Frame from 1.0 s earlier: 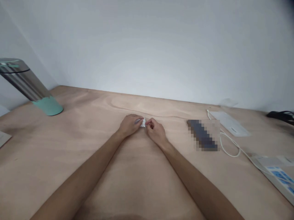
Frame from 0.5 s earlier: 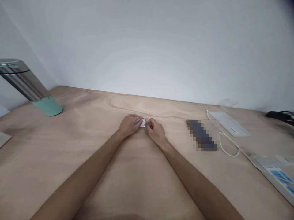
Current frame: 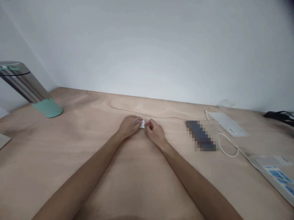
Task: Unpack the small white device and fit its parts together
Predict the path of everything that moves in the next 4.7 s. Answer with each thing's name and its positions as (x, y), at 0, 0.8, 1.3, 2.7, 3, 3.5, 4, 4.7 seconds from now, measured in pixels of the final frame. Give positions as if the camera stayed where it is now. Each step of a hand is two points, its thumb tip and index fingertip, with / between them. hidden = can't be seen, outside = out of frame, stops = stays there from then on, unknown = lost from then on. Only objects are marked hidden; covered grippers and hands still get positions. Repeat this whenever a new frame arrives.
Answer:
small clear packet with white card: (140, 124) (141, 122) (141, 120) (142, 124) (135, 116) (130, 116) stops
small white plastic device: hidden hidden hidden (146, 124) (152, 117) (147, 119) (145, 122) (144, 123)
left hand: (142, 121)/(144, 120) (142, 121)/(144, 120) (138, 121)/(140, 115) (141, 127)/(145, 117) (135, 120)/(135, 106) (142, 122)/(141, 115) (139, 123)/(139, 119) (142, 124)/(140, 121)
right hand: (148, 126)/(146, 125) (144, 124)/(146, 120) (146, 125)/(147, 118) (146, 126)/(144, 124) (156, 117)/(156, 117) (150, 120)/(148, 118) (146, 120)/(145, 117) (148, 120)/(144, 119)

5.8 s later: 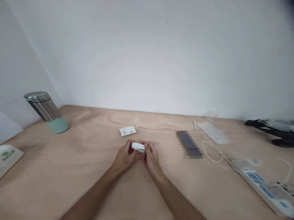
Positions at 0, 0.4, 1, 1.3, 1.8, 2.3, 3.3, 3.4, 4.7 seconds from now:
left hand: (137, 148)/(137, 144) (130, 142)/(134, 143) (131, 139)/(136, 146) (133, 140)/(135, 144) (133, 141)/(134, 145) (137, 144)/(137, 145) stops

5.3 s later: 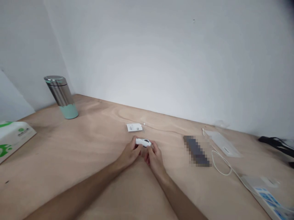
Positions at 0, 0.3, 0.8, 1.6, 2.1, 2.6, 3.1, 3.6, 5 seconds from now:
left hand: (142, 144)/(142, 144) (144, 146)/(143, 140) (141, 149)/(141, 139) (140, 150)/(144, 146) (140, 150)/(144, 146) (140, 150)/(144, 147) (140, 150)/(144, 146) (144, 150)/(145, 144) (144, 149)/(146, 142)

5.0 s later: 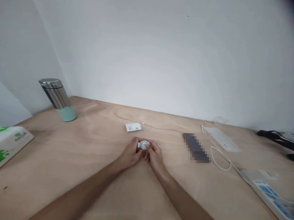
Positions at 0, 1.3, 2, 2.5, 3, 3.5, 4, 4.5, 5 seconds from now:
small white plastic device: (143, 145) (144, 146) (143, 146) (143, 146) (143, 145) (148, 142) (144, 139) (144, 139) (145, 142)
left hand: (143, 148)/(145, 142) (143, 150)/(147, 142) (145, 151)/(148, 144) (145, 150)/(146, 146) (146, 150)/(146, 142) (141, 138)/(141, 147) (140, 138)/(142, 137) (138, 139)/(141, 134) (141, 144)/(145, 139)
right hand: (145, 144)/(143, 141) (146, 144)/(144, 142) (145, 144)/(143, 143) (145, 145)/(143, 143) (146, 143)/(145, 141) (152, 141)/(152, 138) (147, 140)/(148, 136) (148, 139)/(149, 134) (150, 138)/(149, 136)

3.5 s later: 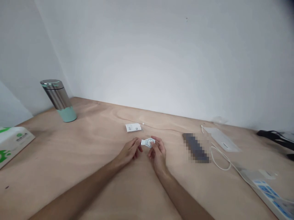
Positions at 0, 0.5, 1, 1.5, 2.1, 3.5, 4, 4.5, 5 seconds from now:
small clear packet with white card: (134, 128) (134, 128) (134, 128) (134, 128) (134, 128) (137, 140) (142, 144) (140, 145) (140, 141)
small white plastic device: (148, 142) (144, 140) (144, 140) (145, 142) (146, 143) (155, 138) (150, 141) hidden hidden
left hand: (141, 139)/(141, 148) (140, 139)/(142, 138) (138, 140)/(141, 134) (141, 145)/(145, 140) (140, 140)/(141, 141) (137, 145)/(137, 130) (141, 151)/(143, 137) (140, 150)/(140, 142) (139, 146)/(141, 137)
right hand: (151, 141)/(152, 138) (147, 141)/(148, 137) (148, 140)/(149, 135) (150, 139)/(149, 137) (149, 140)/(149, 137) (159, 136)/(160, 135) (151, 139)/(150, 138) (147, 141)/(145, 148) (151, 143)/(153, 137)

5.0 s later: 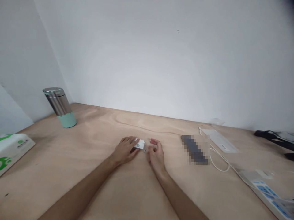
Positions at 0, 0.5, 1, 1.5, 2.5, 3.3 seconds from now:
left hand: (138, 149)/(140, 140) (138, 148)/(141, 142) (136, 148)/(140, 144) (136, 148)/(142, 143) (134, 150)/(140, 143) (133, 142)/(136, 142)
right hand: (149, 146)/(151, 140) (151, 146)/(154, 139) (147, 149)/(143, 142) (145, 152)/(141, 143) (145, 148)/(142, 143) (146, 146)/(147, 141)

